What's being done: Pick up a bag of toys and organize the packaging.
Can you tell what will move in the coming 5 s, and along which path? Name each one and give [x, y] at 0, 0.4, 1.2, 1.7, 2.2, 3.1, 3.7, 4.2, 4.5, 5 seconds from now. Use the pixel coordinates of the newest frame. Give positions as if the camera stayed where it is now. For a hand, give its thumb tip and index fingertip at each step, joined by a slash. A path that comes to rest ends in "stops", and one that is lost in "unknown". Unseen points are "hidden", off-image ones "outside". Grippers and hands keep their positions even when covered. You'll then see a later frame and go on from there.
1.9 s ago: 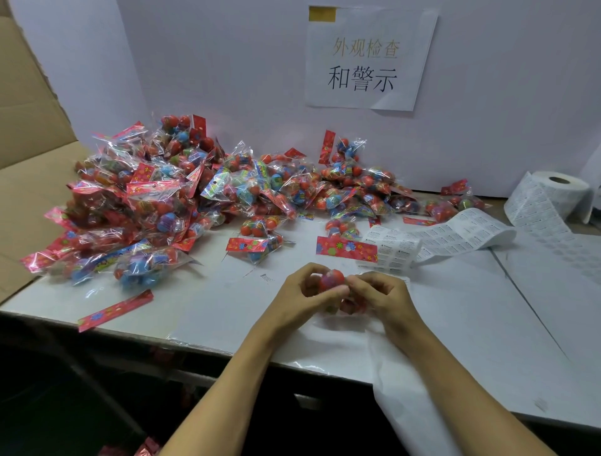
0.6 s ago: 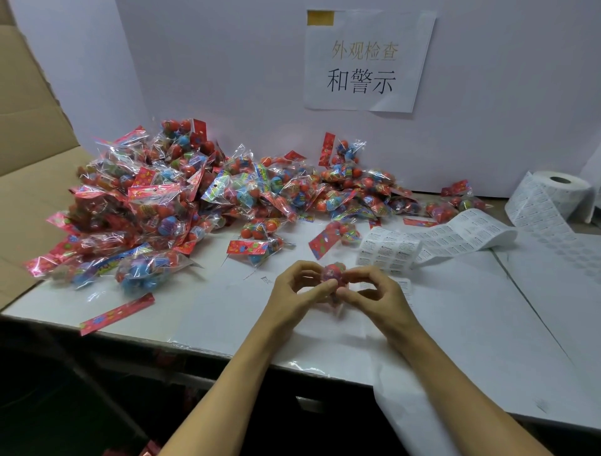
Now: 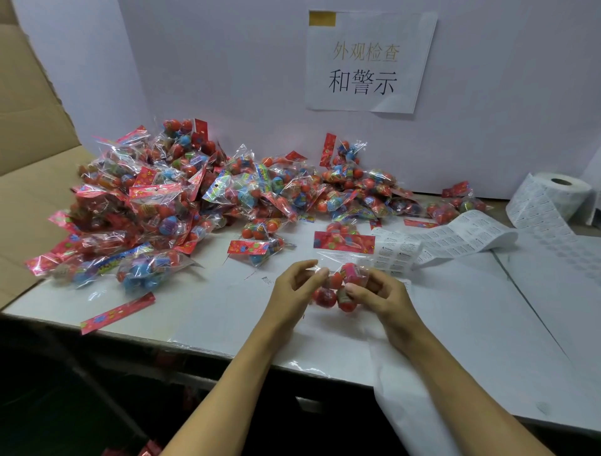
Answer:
clear bag of red toy eggs with red header: [339, 276] [341, 292] [340, 288] [333, 278] [342, 271] [335, 262] [339, 263] [291, 242] [332, 257] [341, 262]
left hand: [326, 268]/[321, 262] [337, 286]/[333, 289] [323, 269]/[334, 281] [312, 262]/[326, 275] [340, 282]/[330, 267] [338, 291]/[329, 272] [337, 297]/[337, 281] [285, 268]/[290, 261] [318, 290]/[325, 279] [327, 284]/[334, 279]
right hand: [346, 287]/[344, 271] [348, 277]/[344, 281] [356, 273]/[347, 279] [351, 277]/[346, 276] [362, 271]/[351, 271] [336, 295]/[336, 297] [340, 296]/[341, 304] [377, 273]/[370, 279] [351, 295]/[348, 283] [352, 290]/[349, 287]

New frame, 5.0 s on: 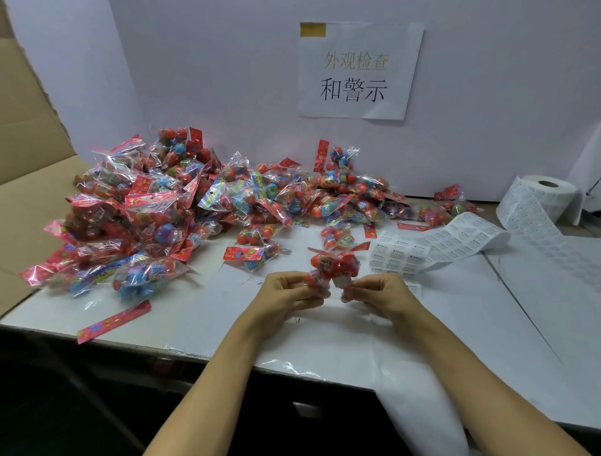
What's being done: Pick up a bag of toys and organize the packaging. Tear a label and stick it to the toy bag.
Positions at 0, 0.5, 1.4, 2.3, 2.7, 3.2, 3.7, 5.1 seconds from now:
clear bag of red toy eggs with red header: [334, 266] [327, 260] [336, 274] [335, 308] [326, 306] [336, 301] [294, 267] [294, 267]
long white strip of labels: [398, 263] [398, 263] [398, 263] [398, 263] [398, 263] [398, 263] [398, 263] [361, 265]
left hand: [322, 288]/[328, 283] [315, 276]/[310, 280] [330, 303]/[330, 296] [328, 292]/[326, 294] [324, 291]/[318, 295] [333, 290]/[319, 271] [353, 313]/[348, 283] [360, 336]/[358, 322]
right hand: [346, 294]/[343, 290] [345, 281]/[351, 288] [346, 281]/[343, 274] [335, 292]/[337, 307] [334, 294]/[338, 311] [343, 288]/[340, 300] [399, 252]/[368, 260] [354, 310]/[357, 307]

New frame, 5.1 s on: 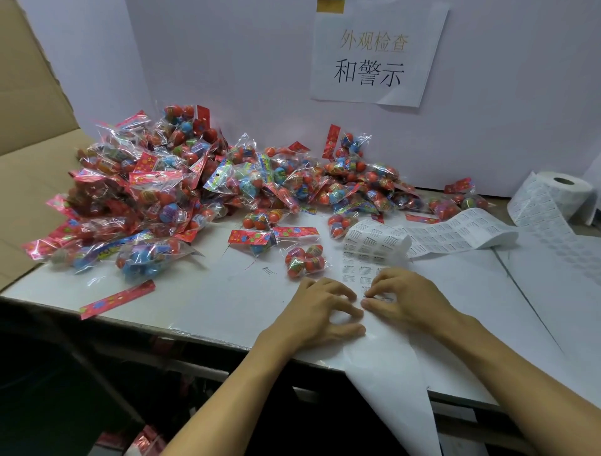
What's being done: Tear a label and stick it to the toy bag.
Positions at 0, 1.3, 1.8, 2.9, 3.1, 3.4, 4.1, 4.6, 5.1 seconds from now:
small white printed label: hidden hidden [357, 296] [360, 302] [356, 303] [359, 300] [394, 278] [346, 274] [369, 235]
long white strip of labels: [374, 254] [368, 252] [367, 250] [370, 251] [371, 251] [369, 250] [384, 257] [387, 252] [387, 252]
left hand: [367, 325]/[364, 312] [336, 297]/[334, 249] [341, 304]/[336, 248] [340, 304]/[341, 250] [339, 304]/[341, 249] [339, 303]/[339, 248] [360, 321]/[364, 296] [335, 267]/[347, 279] [316, 278]/[313, 252]
right hand: [360, 299]/[363, 296] [365, 298]/[364, 291] [359, 301]/[358, 306] [362, 304]/[363, 309] [359, 307]/[362, 309] [359, 304]/[360, 308] [393, 284]/[397, 286] [345, 282]/[355, 276] [357, 270]/[367, 239]

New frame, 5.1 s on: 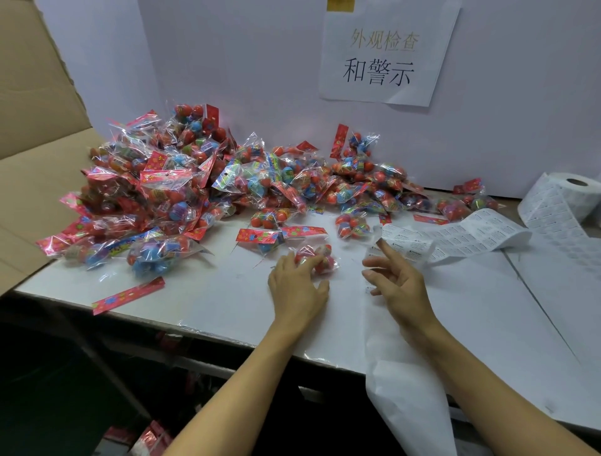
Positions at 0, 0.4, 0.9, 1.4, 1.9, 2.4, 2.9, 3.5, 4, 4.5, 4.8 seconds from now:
clear bag of red toy eggs with red header: [311, 253] [352, 253] [344, 280] [338, 262] stops
small white printed label: [377, 235] [394, 231] [396, 240] [379, 259] [358, 282] [357, 285] [358, 287] [351, 288] [348, 289] [352, 288] [354, 286]
left hand: [323, 278]/[321, 252] [352, 280]/[327, 245] [345, 272]/[343, 271] [344, 278]/[305, 233] [341, 291]/[332, 244] [340, 293]/[336, 246] [358, 296]/[336, 248] [342, 295]/[334, 248] [345, 296]/[336, 249] [351, 285]/[335, 252] [348, 283]/[333, 255]
right hand: [365, 270]/[376, 239] [349, 275]/[391, 229] [357, 270]/[392, 239] [380, 262]/[380, 262] [360, 286]/[361, 290] [359, 289]/[361, 292] [357, 290]/[363, 298] [351, 290]/[358, 298] [348, 292]/[354, 299] [355, 287]/[364, 297] [375, 271]/[380, 288]

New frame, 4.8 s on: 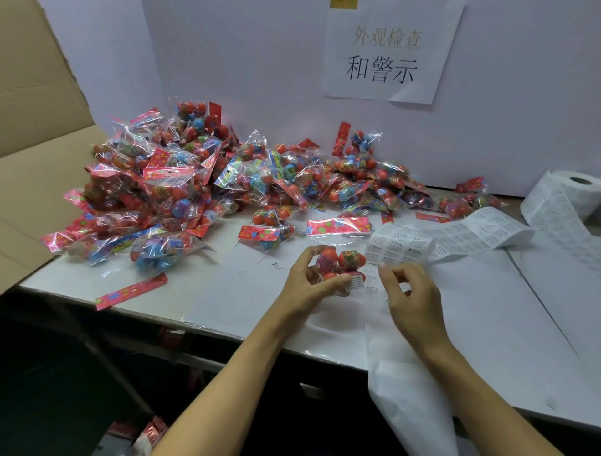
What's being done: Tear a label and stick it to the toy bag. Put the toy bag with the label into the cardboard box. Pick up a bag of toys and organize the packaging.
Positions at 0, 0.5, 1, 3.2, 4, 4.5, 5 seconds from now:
clear bag of red and multicolored toy eggs with red header: [269, 221] [269, 221] [269, 221] [269, 221] [269, 221] [271, 226] [290, 234]
left hand: [350, 279]/[335, 251] [347, 279]/[334, 254] [353, 285]/[336, 249] [359, 311]/[362, 286] [309, 258]/[303, 259] [282, 249]/[274, 233] [287, 218]/[271, 205]
right hand: [376, 268]/[382, 285] [361, 275]/[361, 296] [363, 288]/[359, 300] [600, 327]/[589, 329] [349, 278]/[346, 280] [352, 276]/[348, 279] [363, 266]/[356, 270]

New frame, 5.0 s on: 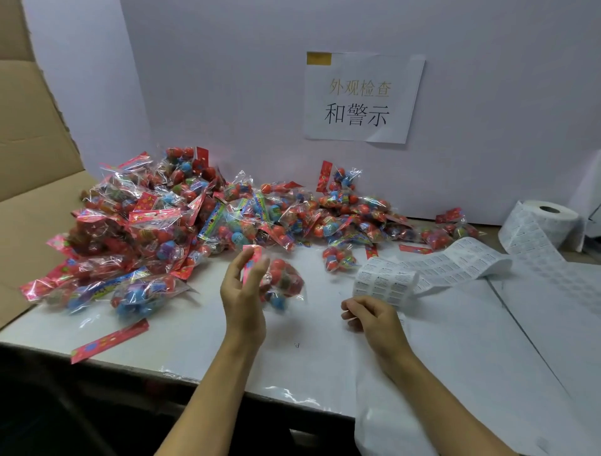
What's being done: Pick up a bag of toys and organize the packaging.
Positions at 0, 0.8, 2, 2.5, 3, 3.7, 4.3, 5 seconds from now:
clear bag of red and multicolored toy eggs with red header: [274, 274] [339, 314] [346, 323] [337, 298] [331, 297] [343, 302] [337, 315] [327, 302]
left hand: [268, 260]/[254, 246] [330, 303]/[333, 311] [334, 308]/[342, 313] [326, 303]/[329, 297] [327, 304]/[322, 299] [329, 321]/[335, 297] [328, 308]/[328, 311] [319, 296]/[322, 299]
right hand: [347, 303]/[341, 307] [347, 300]/[346, 314] [345, 313]/[347, 322] [354, 308]/[351, 298] [354, 306]/[362, 297] [340, 322]/[341, 296] [354, 302]/[340, 308] [342, 316]/[337, 309]

